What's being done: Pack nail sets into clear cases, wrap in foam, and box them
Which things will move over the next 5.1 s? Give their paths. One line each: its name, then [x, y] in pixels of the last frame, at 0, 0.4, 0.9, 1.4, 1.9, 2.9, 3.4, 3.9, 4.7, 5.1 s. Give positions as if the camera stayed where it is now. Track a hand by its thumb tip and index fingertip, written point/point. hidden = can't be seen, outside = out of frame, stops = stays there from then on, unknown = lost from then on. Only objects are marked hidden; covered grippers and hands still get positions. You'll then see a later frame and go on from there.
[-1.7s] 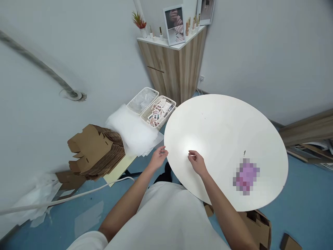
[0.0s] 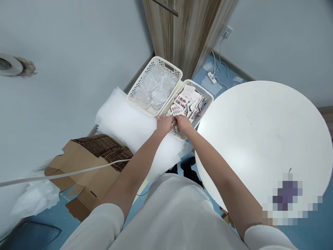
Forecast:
card of pink-brown press-on nails: hidden [174, 121] [190, 127] [224, 156] [227, 152] [212, 130] stops
left hand: [170, 122]/[172, 121] [168, 122]/[172, 117] [184, 121]/[185, 120] [221, 149]/[221, 146] [221, 162]/[224, 142] [206, 133]/[212, 121] [208, 134]/[208, 123] [210, 132]/[208, 121] [204, 136]/[199, 128] [157, 111]/[153, 106]
right hand: [178, 123]/[175, 123] [178, 120]/[176, 121] [198, 122]/[196, 122] [232, 170]/[235, 150] [230, 163]/[235, 147] [214, 137]/[218, 126] [219, 141]/[223, 130] [221, 138]/[224, 128] [226, 137]/[230, 131] [181, 121]/[179, 115]

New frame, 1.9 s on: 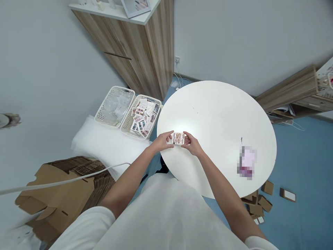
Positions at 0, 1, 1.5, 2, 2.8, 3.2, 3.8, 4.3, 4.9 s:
card of pink-brown press-on nails: [178, 138] [171, 127] stops
clear plastic hinged case: hidden hidden hidden hidden hidden hidden [108, 117] [106, 116] [136, 124]
left hand: [174, 147]/[174, 131] [166, 130]/[168, 120] [166, 130]/[165, 122] [167, 128]/[166, 121] [156, 131]/[156, 127] [115, 122]/[114, 120] [107, 121]/[105, 112] [105, 119]/[103, 112] [131, 125]/[128, 114]
right hand: [182, 146]/[183, 132] [174, 132]/[175, 123] [175, 133]/[178, 123] [174, 130]/[178, 122] [177, 128]/[181, 122] [135, 124]/[134, 121] [110, 124]/[114, 115] [108, 122]/[111, 112] [144, 126]/[146, 125]

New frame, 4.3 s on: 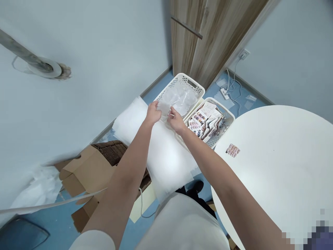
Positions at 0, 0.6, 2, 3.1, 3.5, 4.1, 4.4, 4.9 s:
clear plastic hinged case: [164, 109] [220, 152] outside outside outside outside outside outside
left hand: [160, 112]/[160, 102] [215, 151]/[211, 131] outside outside outside outside outside outside/[296, 244]
right hand: [167, 120]/[170, 107] [238, 164]/[230, 157] outside outside outside outside outside outside

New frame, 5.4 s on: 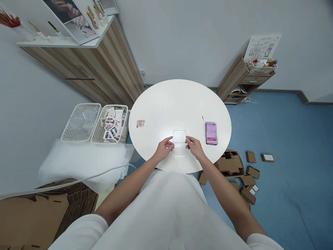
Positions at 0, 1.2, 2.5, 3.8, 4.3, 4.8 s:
left hand: [175, 146]/[173, 137] [175, 149]/[174, 140] [165, 149]/[166, 142] [137, 129]/[139, 121] stops
right hand: [187, 139]/[185, 138] [185, 150]/[184, 143] [187, 147]/[189, 140] [145, 129]/[146, 121] stops

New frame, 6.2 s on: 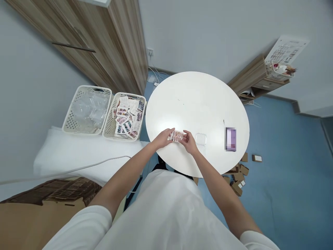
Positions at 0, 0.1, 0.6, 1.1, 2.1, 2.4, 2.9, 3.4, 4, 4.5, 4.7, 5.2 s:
card of pink-brown press-on nails: [177, 136] [181, 140] [203, 158] [203, 153] [202, 151] [201, 151] [200, 150] [203, 154] [213, 158] [220, 161] [220, 159] [220, 158]
clear plastic hinged case: [201, 142] [201, 142] [201, 142] [201, 142] [200, 145] [200, 145] [199, 144] [201, 148] [211, 151] [217, 153] stops
left hand: [172, 141]/[176, 129] [176, 145]/[180, 133] [197, 164]/[199, 151] [198, 158]/[199, 147] [197, 155]/[193, 145] [195, 155]/[192, 147] [194, 153]/[192, 146] [200, 153]/[199, 150] [208, 157]/[205, 154] [212, 159]/[210, 155] [213, 158]/[210, 154] [214, 157]/[211, 152]
right hand: [180, 140]/[183, 131] [184, 145]/[187, 135] [204, 164]/[205, 151] [204, 158]/[205, 148] [206, 158]/[206, 147] [206, 158]/[204, 149] [206, 156]/[204, 147] [206, 156]/[205, 147] [219, 149]/[214, 145] [226, 153]/[222, 146] [227, 154]/[223, 150] [227, 157]/[222, 148]

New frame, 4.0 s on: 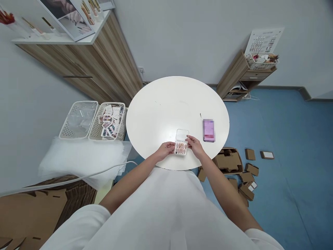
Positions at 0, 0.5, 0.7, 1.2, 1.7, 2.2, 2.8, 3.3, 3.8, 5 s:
card of pink-brown press-on nails: [181, 148] [185, 149] [185, 147] [185, 146] [186, 145] [186, 144] [187, 143] [186, 146] [176, 145] [140, 128]
clear plastic hinged case: [182, 142] [185, 143] [185, 145] [185, 145] [186, 145] [186, 144] [187, 143] [186, 145] [176, 145] [139, 128]
left hand: [176, 147]/[176, 146] [179, 148]/[180, 146] [180, 147]/[180, 145] [180, 146]/[181, 143] [182, 149]/[180, 143] [182, 148]/[180, 147] [182, 147]/[179, 143] [183, 154]/[180, 137] [173, 152]/[172, 137] [135, 134]/[135, 127]
right hand: [188, 139]/[187, 136] [192, 141]/[191, 136] [193, 142]/[191, 139] [193, 145]/[192, 138] [192, 149]/[192, 143] [193, 147]/[193, 143] [193, 146]/[194, 141] [192, 148]/[192, 141] [182, 152]/[180, 137] [144, 134]/[142, 127]

